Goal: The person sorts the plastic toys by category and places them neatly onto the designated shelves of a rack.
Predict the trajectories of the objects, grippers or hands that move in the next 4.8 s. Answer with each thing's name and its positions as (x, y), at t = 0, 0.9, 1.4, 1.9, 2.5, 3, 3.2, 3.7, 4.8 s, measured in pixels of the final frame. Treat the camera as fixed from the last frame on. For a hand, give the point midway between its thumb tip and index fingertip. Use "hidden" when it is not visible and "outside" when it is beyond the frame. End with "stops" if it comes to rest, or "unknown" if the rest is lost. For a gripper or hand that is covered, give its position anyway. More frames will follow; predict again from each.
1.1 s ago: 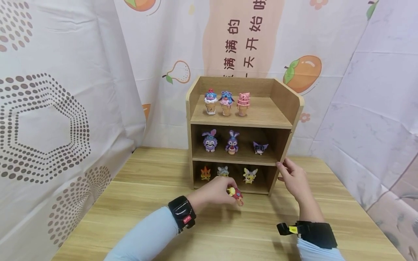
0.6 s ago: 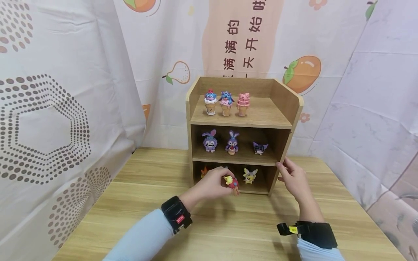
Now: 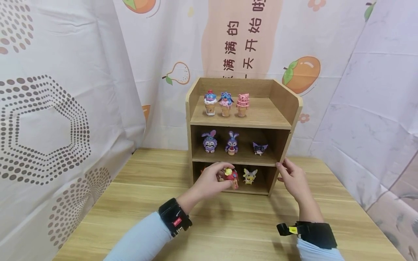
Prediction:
red and yellow ice cream cone toy: (231, 178) (230, 175) (232, 173) (243, 159) (250, 140) (256, 119) (258, 114) (263, 101) (265, 110)
left hand: (237, 177) (234, 170) (240, 168) (249, 159) (256, 138) (260, 117) (262, 110) (269, 96) (271, 105)

